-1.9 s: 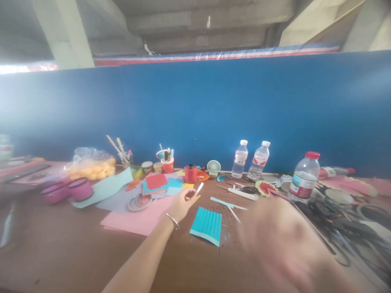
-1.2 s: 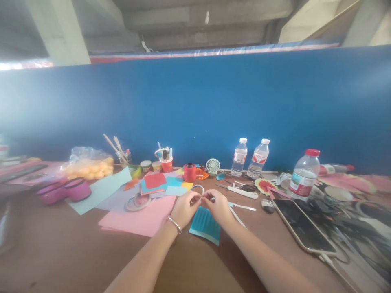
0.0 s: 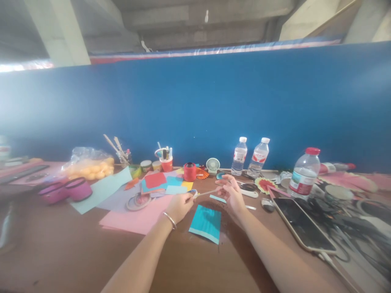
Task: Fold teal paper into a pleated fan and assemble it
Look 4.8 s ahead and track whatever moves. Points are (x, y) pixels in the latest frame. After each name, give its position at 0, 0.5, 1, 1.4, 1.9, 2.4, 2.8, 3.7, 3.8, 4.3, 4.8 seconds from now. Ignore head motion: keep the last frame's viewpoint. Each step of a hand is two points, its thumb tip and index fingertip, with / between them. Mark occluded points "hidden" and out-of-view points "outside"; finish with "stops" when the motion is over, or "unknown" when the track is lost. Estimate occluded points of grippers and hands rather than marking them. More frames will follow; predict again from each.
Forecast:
light blue paper strip: (194, 194) (195, 192) (198, 198) (199, 199) (182, 184) (185, 192) (190, 196) (199, 197) stops
white double-sided tape strip: (211, 191) hidden hidden hidden (224, 187) (218, 189) (209, 191) hidden hidden hidden hidden
left hand: (194, 198)/(193, 207) (197, 202)/(195, 209) (196, 202)/(200, 207) (197, 203)/(196, 211) (183, 189)/(186, 196) (190, 194)/(191, 190) (199, 196)/(199, 197) (202, 198)/(200, 195) (202, 198)/(200, 195) (201, 200)/(201, 195) (198, 197)/(201, 195)
right hand: (225, 185)/(224, 178) (203, 202)/(196, 195) (201, 202)/(200, 202) (202, 203)/(201, 203) (218, 189)/(218, 184) (221, 197)/(214, 185) (205, 202)/(204, 186) (203, 195)/(204, 199) stops

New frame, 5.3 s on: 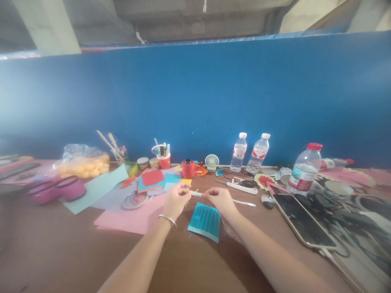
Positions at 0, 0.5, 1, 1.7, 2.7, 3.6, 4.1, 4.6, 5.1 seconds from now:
left hand: (191, 193)/(191, 188) (188, 190)/(187, 186) (187, 189)/(185, 186) (185, 185)/(185, 184) (196, 195)/(191, 181) (185, 193)/(188, 193) (185, 192)/(188, 191) (185, 193)/(188, 192) (197, 197)/(199, 192)

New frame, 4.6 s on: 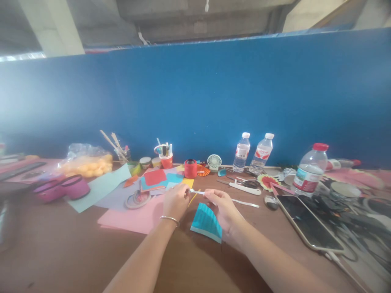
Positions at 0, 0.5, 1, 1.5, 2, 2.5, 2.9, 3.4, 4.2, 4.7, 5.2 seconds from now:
left hand: (187, 193)/(190, 192) (200, 197)/(201, 193) (192, 187)/(196, 188) (191, 186)/(195, 186) (191, 186)/(195, 187) (191, 186)/(194, 186) (192, 187)/(194, 187) (191, 186)/(194, 188) (192, 189)/(188, 183) (190, 186)/(186, 182) (193, 189)/(187, 182)
right hand: (207, 195)/(207, 197) (209, 193)/(212, 197) (206, 196)/(211, 201) (207, 195)/(211, 201) (207, 195)/(214, 203) stops

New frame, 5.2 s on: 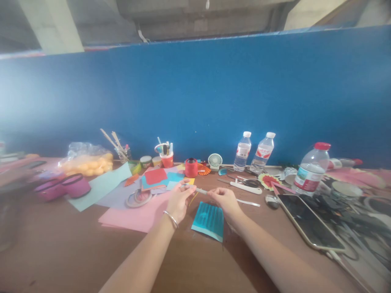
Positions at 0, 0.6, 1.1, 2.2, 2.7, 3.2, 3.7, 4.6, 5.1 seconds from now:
left hand: (194, 188)/(188, 181) (192, 187)/(187, 183) (189, 185)/(185, 183) (194, 186)/(196, 189) (197, 187)/(199, 190) (195, 186)/(197, 189) (197, 186)/(198, 189) (205, 194)/(205, 192) (203, 192)/(206, 190)

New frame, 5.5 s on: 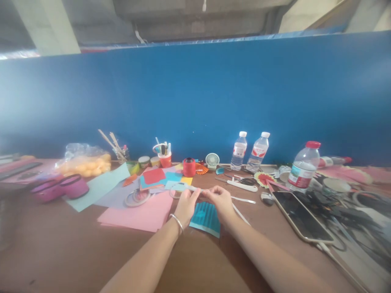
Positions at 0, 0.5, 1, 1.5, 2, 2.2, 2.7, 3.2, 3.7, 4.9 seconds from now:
left hand: (200, 191)/(202, 193) (198, 188)/(201, 191) (189, 184)/(190, 185) (186, 183)/(188, 184) (187, 184)/(185, 179) (188, 186)/(185, 178) (190, 186)/(187, 179) (192, 187)/(192, 184) (194, 189)/(192, 184) (201, 193)/(198, 187)
right hand: (205, 192)/(212, 195) (204, 195)/(208, 190) (210, 190)/(211, 192) (213, 188)/(214, 191) (211, 194)/(208, 195) (211, 195)/(209, 197) (204, 200)/(206, 190) (208, 189)/(207, 191) (207, 191)/(206, 193) (206, 192)/(205, 195)

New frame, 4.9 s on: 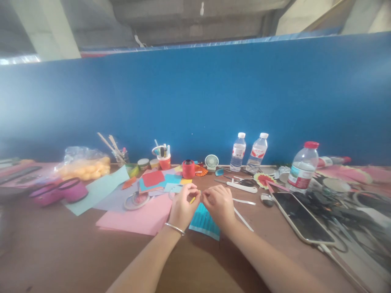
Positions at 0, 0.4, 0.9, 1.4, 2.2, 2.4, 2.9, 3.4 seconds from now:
light blue paper strip: (201, 195) (201, 195) (201, 196) (201, 197) (196, 189) (197, 189) (193, 186) (191, 182)
white double-sided tape strip: hidden hidden hidden hidden (204, 195) (203, 193) (209, 186) (233, 174)
left hand: (200, 195)/(197, 189) (199, 194)/(196, 189) (199, 194)/(195, 187) (199, 195)/(195, 188) (189, 187)/(184, 182) (194, 190)/(188, 184) (186, 186)/(180, 183) (179, 184)/(174, 183)
right hand: (205, 194)/(204, 197) (206, 194)/(205, 197) (206, 195)/(205, 198) (207, 195)/(205, 198) (216, 186)/(216, 188) (207, 191)/(207, 192) (218, 184)/(217, 187) (244, 176)/(243, 178)

